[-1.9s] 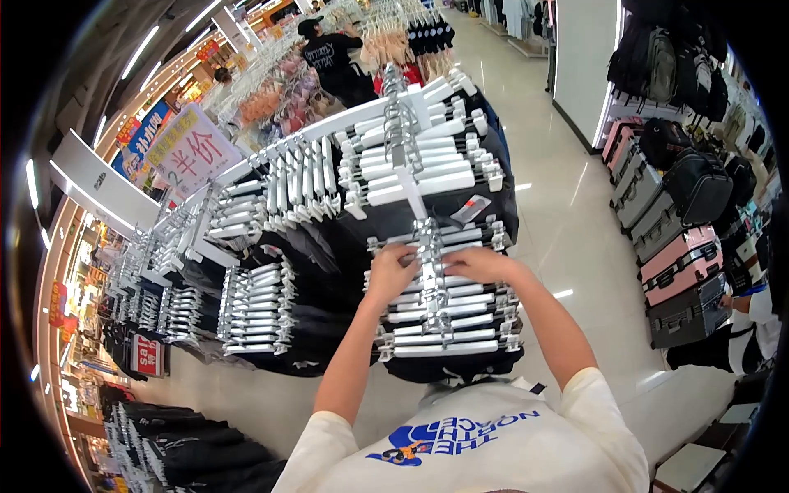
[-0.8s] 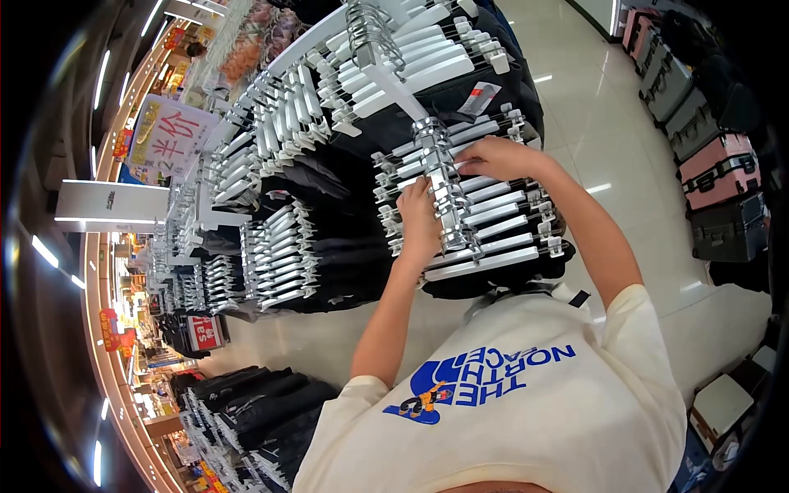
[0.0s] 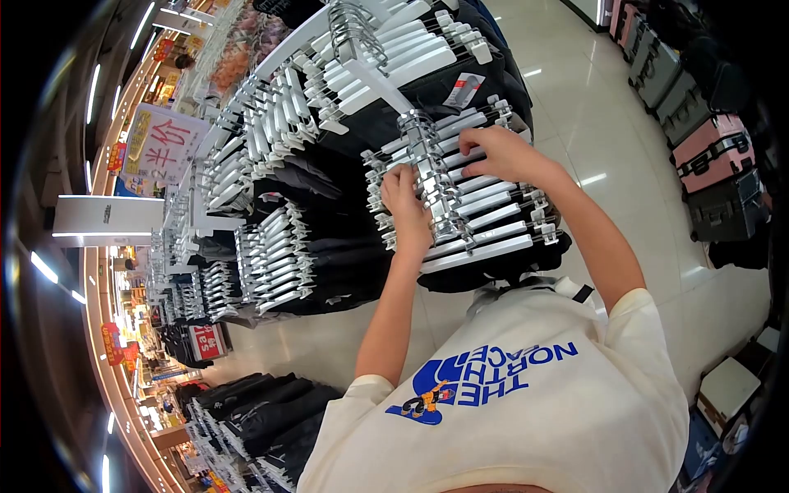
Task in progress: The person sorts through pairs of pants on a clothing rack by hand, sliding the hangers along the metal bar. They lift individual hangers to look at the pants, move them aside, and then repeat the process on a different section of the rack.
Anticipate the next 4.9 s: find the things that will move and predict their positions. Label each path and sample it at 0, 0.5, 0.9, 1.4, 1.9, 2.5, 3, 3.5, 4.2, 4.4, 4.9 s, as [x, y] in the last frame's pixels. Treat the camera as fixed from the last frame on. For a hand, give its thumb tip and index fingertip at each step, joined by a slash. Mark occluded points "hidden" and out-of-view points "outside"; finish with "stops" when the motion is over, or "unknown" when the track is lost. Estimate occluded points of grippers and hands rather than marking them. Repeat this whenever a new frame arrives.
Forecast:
left hand: [424, 207]/[414, 170] [424, 202]/[410, 160] [424, 198]/[415, 163] [443, 214]/[431, 171] [445, 214]/[435, 178] [438, 228]/[428, 189] [437, 226]/[431, 189] [434, 219]/[410, 183] [439, 218]/[407, 183] stops
right hand: [467, 177]/[466, 160] [464, 174]/[465, 154] [468, 188]/[463, 163] [466, 188]/[464, 162] [469, 196]/[463, 166] [467, 196]/[463, 168] [478, 212]/[459, 179] [476, 216]/[464, 187] [478, 228]/[461, 194] [474, 227]/[461, 197] [481, 247]/[460, 198]

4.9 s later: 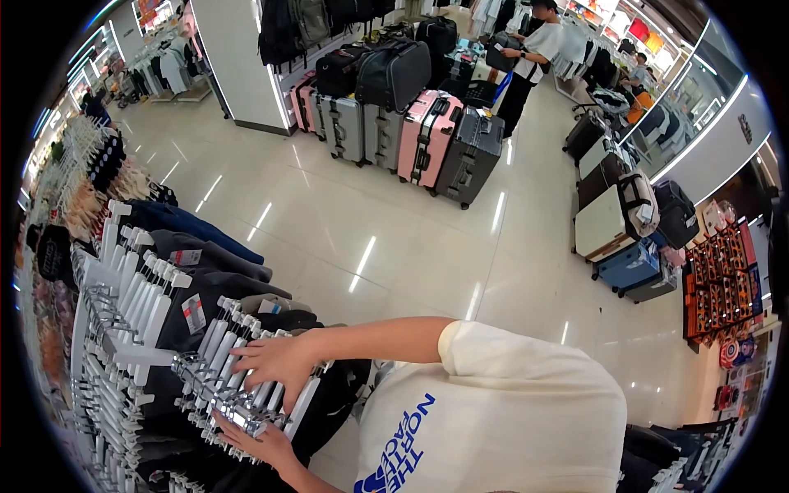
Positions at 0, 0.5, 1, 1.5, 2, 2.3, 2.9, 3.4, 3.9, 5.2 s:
bunch of dark pants on white clip hangers: [247, 380] [241, 383] [237, 386] [236, 383] [234, 384] [233, 386] [238, 388] [237, 386] [234, 394] [246, 400]
left hand: [252, 413]/[215, 410] [251, 416]/[218, 408] [257, 412]/[227, 400] [258, 412]/[223, 398] [270, 425]/[227, 401] [271, 422]/[237, 406] [276, 426]/[244, 410] [281, 429]/[247, 412] [282, 429]/[247, 411] [276, 429]/[247, 414]
right hand: [295, 410]/[253, 390] [289, 409]/[253, 390] [303, 411]/[251, 388] [302, 412]/[250, 388] [300, 417]/[251, 389] [301, 419]/[249, 388] [296, 410]/[250, 387] [288, 405]/[251, 388] [284, 406]/[249, 387] [228, 355]/[211, 348]

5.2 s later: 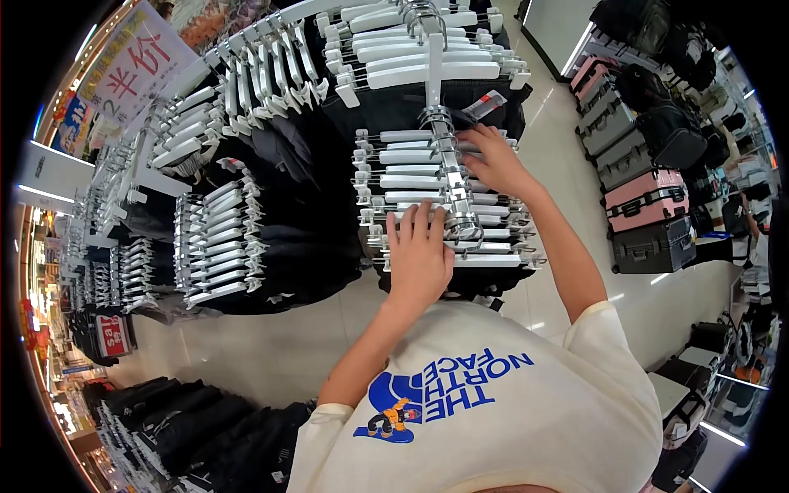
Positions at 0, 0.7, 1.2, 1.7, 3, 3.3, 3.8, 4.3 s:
left hand: [441, 245]/[438, 209] [426, 175]/[420, 146] [429, 178]/[423, 149] [428, 178]/[425, 158] [429, 182]/[427, 178] [427, 183]/[425, 177] [426, 201]/[427, 196] [427, 202]/[427, 197]
right hand: [468, 158]/[460, 138] [465, 144]/[463, 136] [462, 146]/[461, 137] [465, 153]/[467, 147] [470, 159]/[475, 152] [476, 171]/[475, 160] [469, 178]/[472, 170] [477, 182]/[480, 174]

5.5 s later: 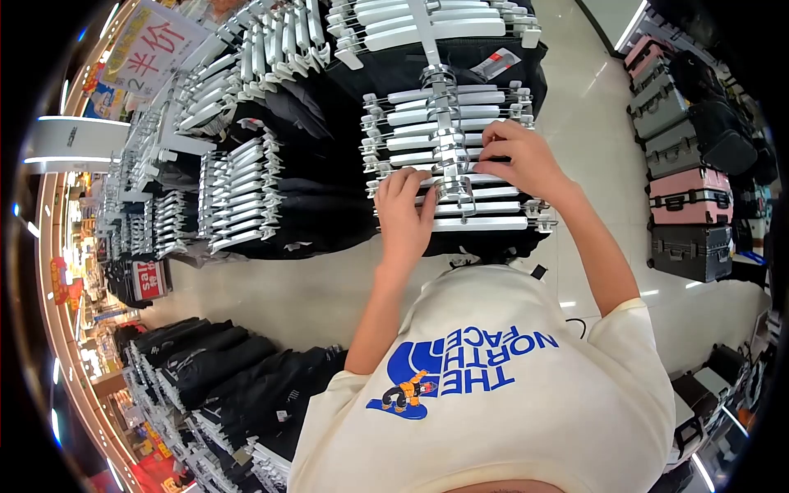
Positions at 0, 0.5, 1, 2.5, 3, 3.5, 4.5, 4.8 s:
bunch of dark pants on white clip hangers: [456, 160] [456, 166] [456, 165] [465, 164] [472, 162] [473, 166] [443, 175] [425, 183]
left hand: [433, 191]/[427, 177] [434, 198]/[427, 182] [432, 196]/[422, 176] [441, 204]/[431, 204] [445, 206]/[437, 205] [445, 209]/[439, 207] [443, 240]/[441, 213] [431, 274]/[432, 242]
right hand: [484, 170]/[487, 159] [482, 171]/[479, 162] [480, 174]/[479, 165] [478, 174]/[475, 169] [492, 197]/[494, 187] [494, 199]/[495, 191] [492, 225]/[490, 212] [490, 224]/[487, 214]

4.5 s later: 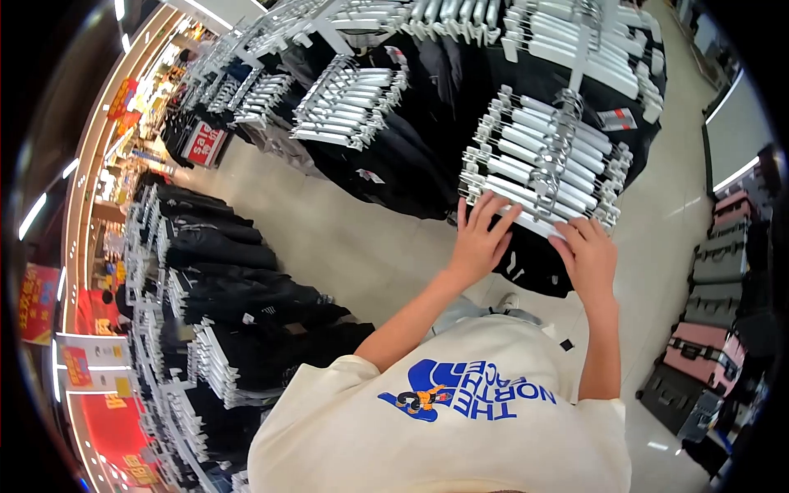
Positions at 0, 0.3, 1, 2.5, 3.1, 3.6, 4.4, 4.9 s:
bunch of dark pants on white clip hangers: [542, 170] [526, 167] [466, 172] [466, 172] hidden hidden hidden hidden
left hand: [505, 234]/[518, 207] [473, 263]/[492, 233] [376, 304]/[376, 289] [208, 378]/[204, 383] [212, 388]/[212, 390] [213, 384]/[214, 388] [212, 387]/[214, 390] [210, 378]/[212, 384]
right hand: [555, 239]/[559, 227] [554, 236]/[558, 225] [382, 234]/[381, 230] [288, 239]/[282, 239] [247, 275]/[243, 279] [187, 343]/[184, 348] [209, 358]/[205, 364] [206, 356]/[201, 362]

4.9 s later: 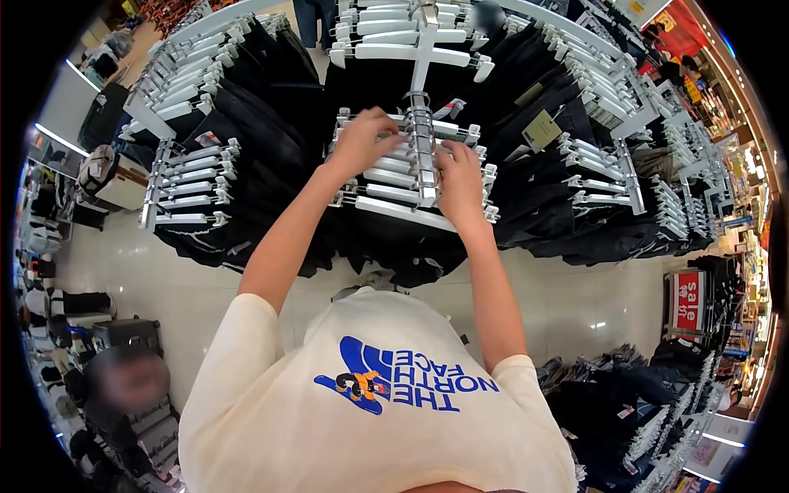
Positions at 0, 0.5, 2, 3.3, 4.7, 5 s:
bunch of black and grey pants on white clip hangers: [412, 169] [413, 168] [422, 163] [418, 165] [427, 168] [429, 168]
left hand: [397, 137]/[390, 130] [403, 141]/[391, 139] [401, 150]/[396, 140] [402, 170]/[397, 163] [389, 170]/[387, 162] [399, 199]/[388, 189]
right hand: [434, 167]/[434, 149] [433, 177]/[438, 159] [442, 170]/[440, 155] [442, 176]/[436, 169] [436, 192]/[431, 192] [438, 191]/[436, 187]

